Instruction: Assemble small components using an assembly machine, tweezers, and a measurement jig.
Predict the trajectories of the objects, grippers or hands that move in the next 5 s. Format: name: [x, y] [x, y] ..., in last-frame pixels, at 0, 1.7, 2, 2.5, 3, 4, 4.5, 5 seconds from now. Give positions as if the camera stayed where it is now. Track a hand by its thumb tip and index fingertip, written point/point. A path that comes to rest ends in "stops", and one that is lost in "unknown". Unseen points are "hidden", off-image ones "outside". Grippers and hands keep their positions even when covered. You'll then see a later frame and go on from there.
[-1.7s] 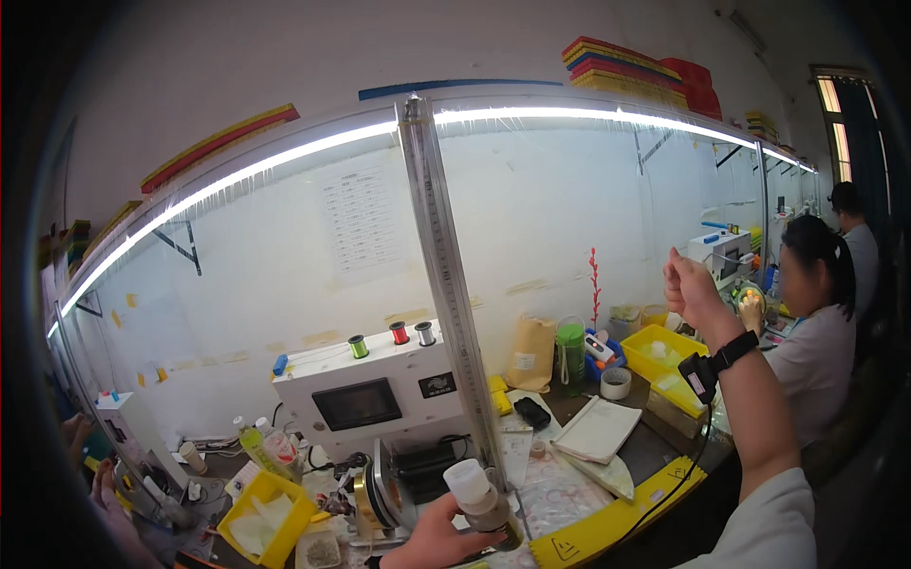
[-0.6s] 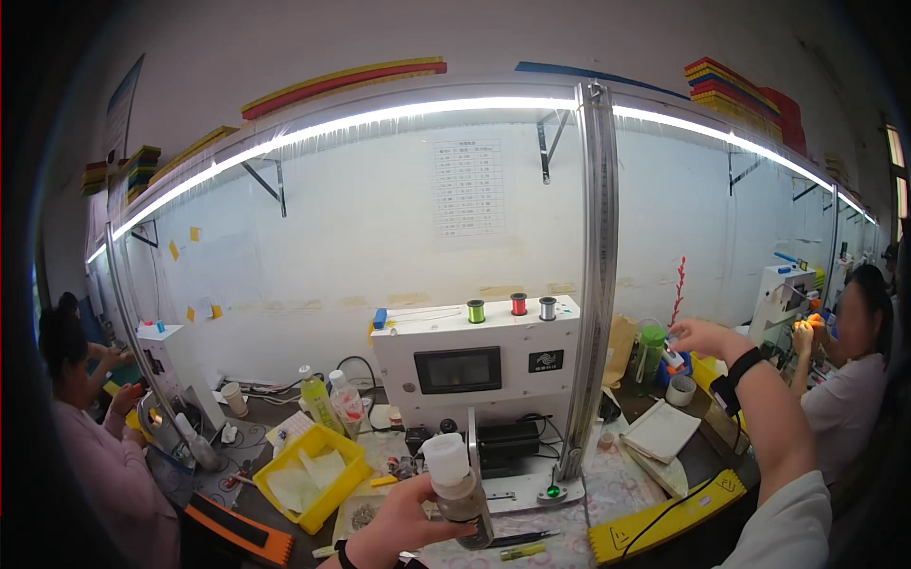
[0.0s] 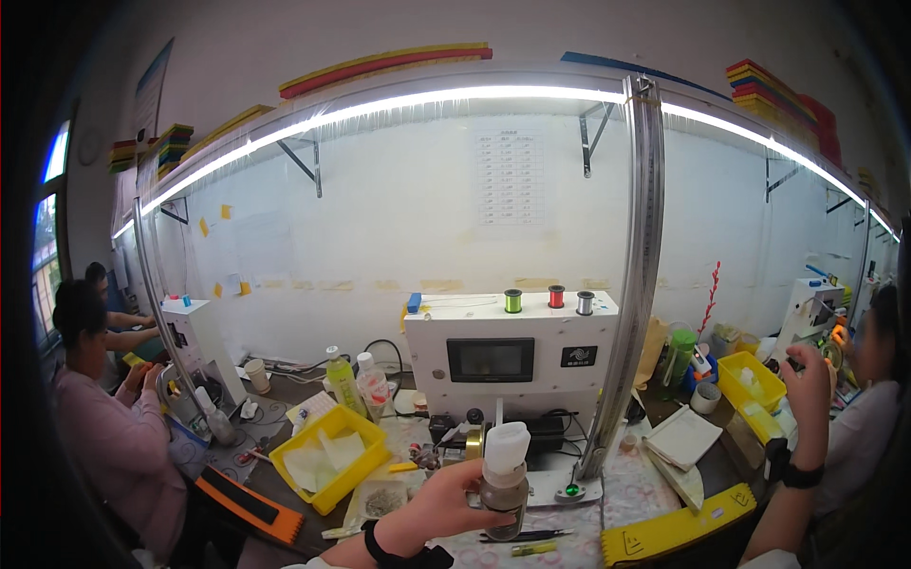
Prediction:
NFC plastic bottle with white cap: [504, 486] [801, 419] [776, 419] [742, 439] stops
long blue board with fishing lines: [651, 70] [651, 70] [651, 70] [651, 70] [694, 88] outside hidden hidden
right hand: [785, 371]/[792, 353] [763, 449]/[794, 428] [735, 460]/[763, 434] [711, 475]/[737, 452] [706, 480]/[733, 457] [717, 503]/[747, 474] [760, 454]/[789, 420] [783, 333]/[813, 240]

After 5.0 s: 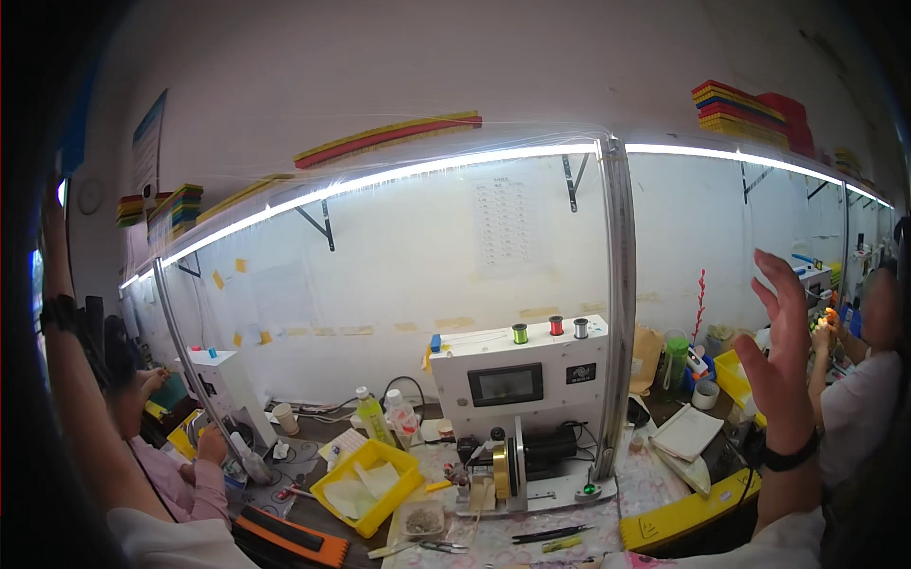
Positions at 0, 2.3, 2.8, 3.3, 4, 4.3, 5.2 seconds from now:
long blue board with fishing lines: hidden [390, 119] [375, 143] stops
left hand: [115, 121]/[108, 105] [298, 143]/[300, 135] [282, 141]/[287, 125] [324, 234]/[324, 251] [454, 215]/[453, 219] [470, 222]/[440, 205] [367, 336]/[346, 344]

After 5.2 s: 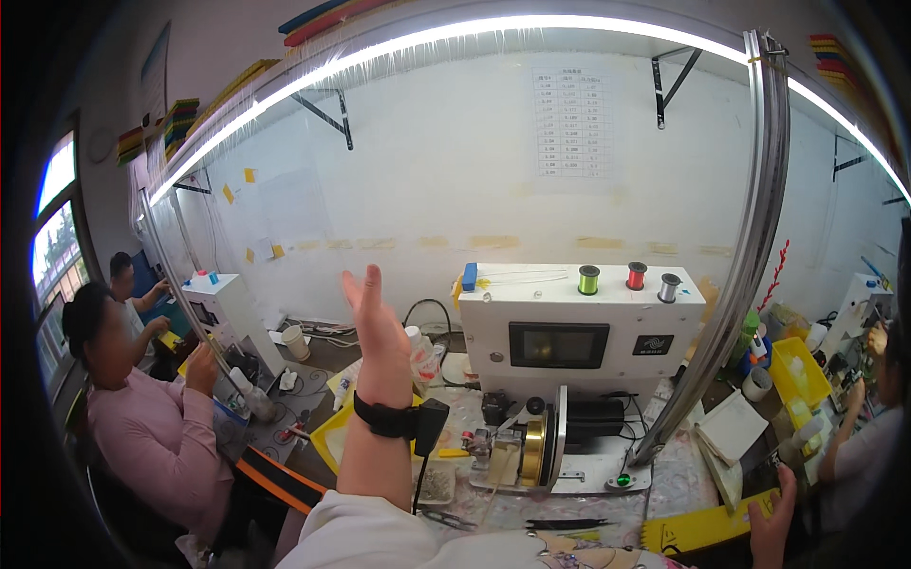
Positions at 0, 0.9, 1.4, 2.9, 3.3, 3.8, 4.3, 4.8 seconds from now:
left hand: [366, 268]/[345, 272] [520, 152]/[581, 169] [332, 203]/[471, 182] [420, 383]/[453, 374] [247, 284]/[254, 290] [302, 263]/[296, 265] [340, 253]/[337, 258] [368, 282]/[368, 279]
right hand: [754, 510]/[784, 467] [751, 507]/[778, 478] [753, 516]/[778, 476] [746, 504]/[769, 474] [738, 504]/[759, 475] [737, 508]/[758, 478] [727, 505]/[746, 479] [722, 520]/[742, 490]

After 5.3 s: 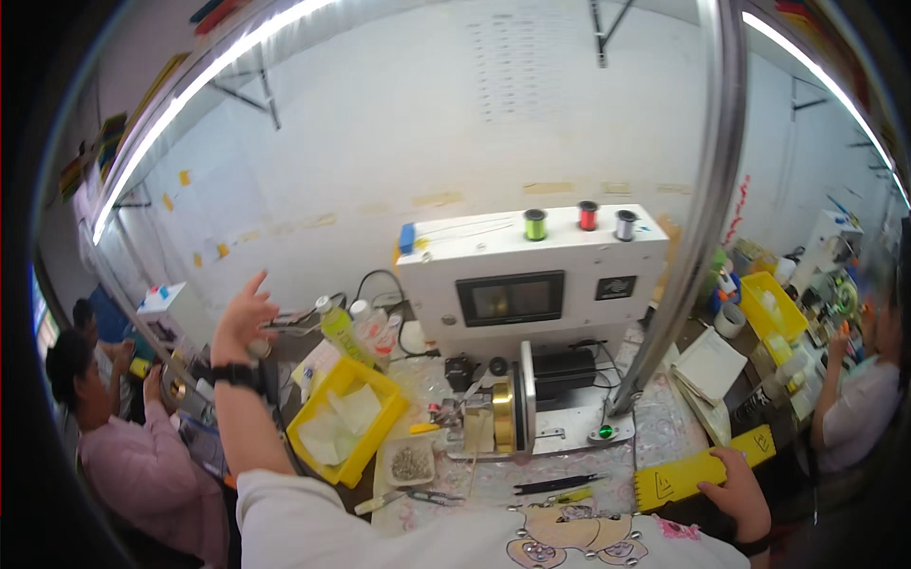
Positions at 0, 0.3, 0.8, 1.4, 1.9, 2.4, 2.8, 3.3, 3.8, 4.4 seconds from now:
left hand: [272, 304]/[262, 274] [288, 435]/[260, 380] [203, 418]/[196, 330] [514, 494]/[523, 459] [644, 503]/[673, 480] [631, 506]/[660, 483] stops

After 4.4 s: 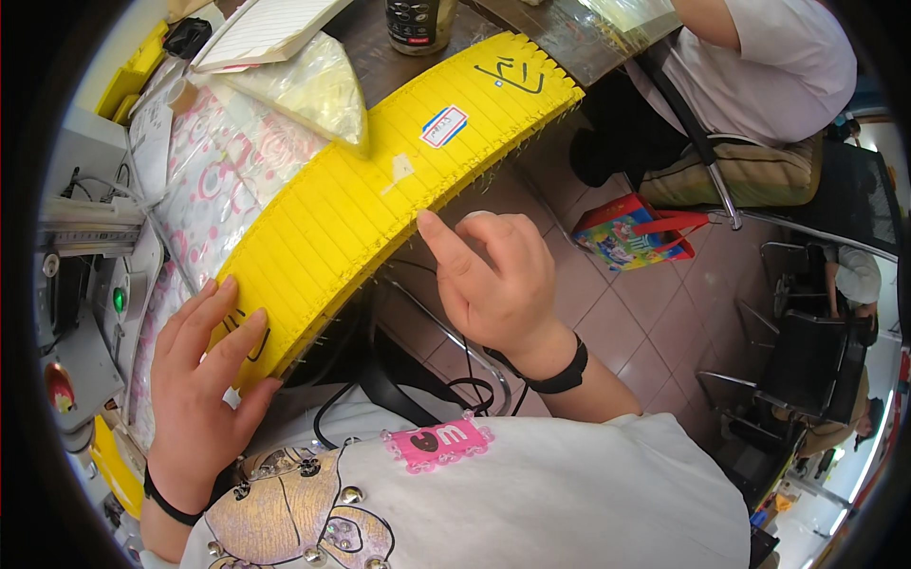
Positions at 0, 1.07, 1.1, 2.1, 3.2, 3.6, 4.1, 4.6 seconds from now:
right hand: [454, 250]/[424, 219] [472, 229]/[467, 183] [472, 226]/[467, 178] [495, 200]/[520, 142] [522, 172]/[559, 115] [531, 165]/[573, 112] [505, 205]/[521, 179] [494, 198]/[492, 184]

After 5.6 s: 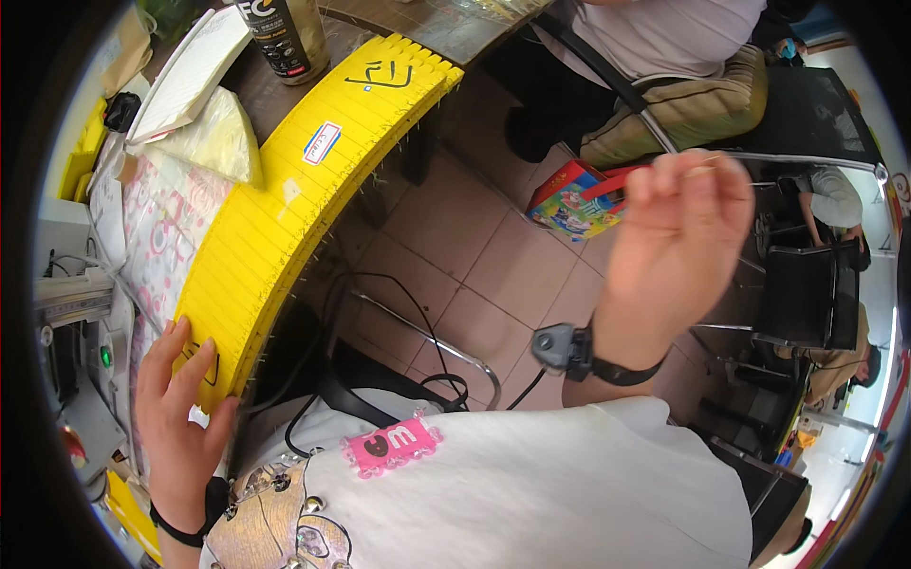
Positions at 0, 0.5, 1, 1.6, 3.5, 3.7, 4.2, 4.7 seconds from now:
long yellow notched board with label: [288, 202] [288, 202] [288, 202] [268, 194] [266, 194] [268, 194] [271, 194] hidden
small fishing hook with thin line: [707, 164] [816, 178] [527, 102] [393, 214] [406, 222] [398, 220] [450, 170] [409, 167]
left hand: [212, 403]/[203, 354] [218, 395]/[204, 342] [218, 389]/[179, 314] [206, 392]/[182, 316] [195, 396]/[176, 327] stops
right hand: [702, 183]/[721, 161] [814, 196]/[827, 175] [524, 114]/[532, 98] [407, 227]/[395, 202] [418, 223]/[426, 128] [411, 226]/[422, 132] [445, 185]/[491, 121] [421, 177]/[459, 87]

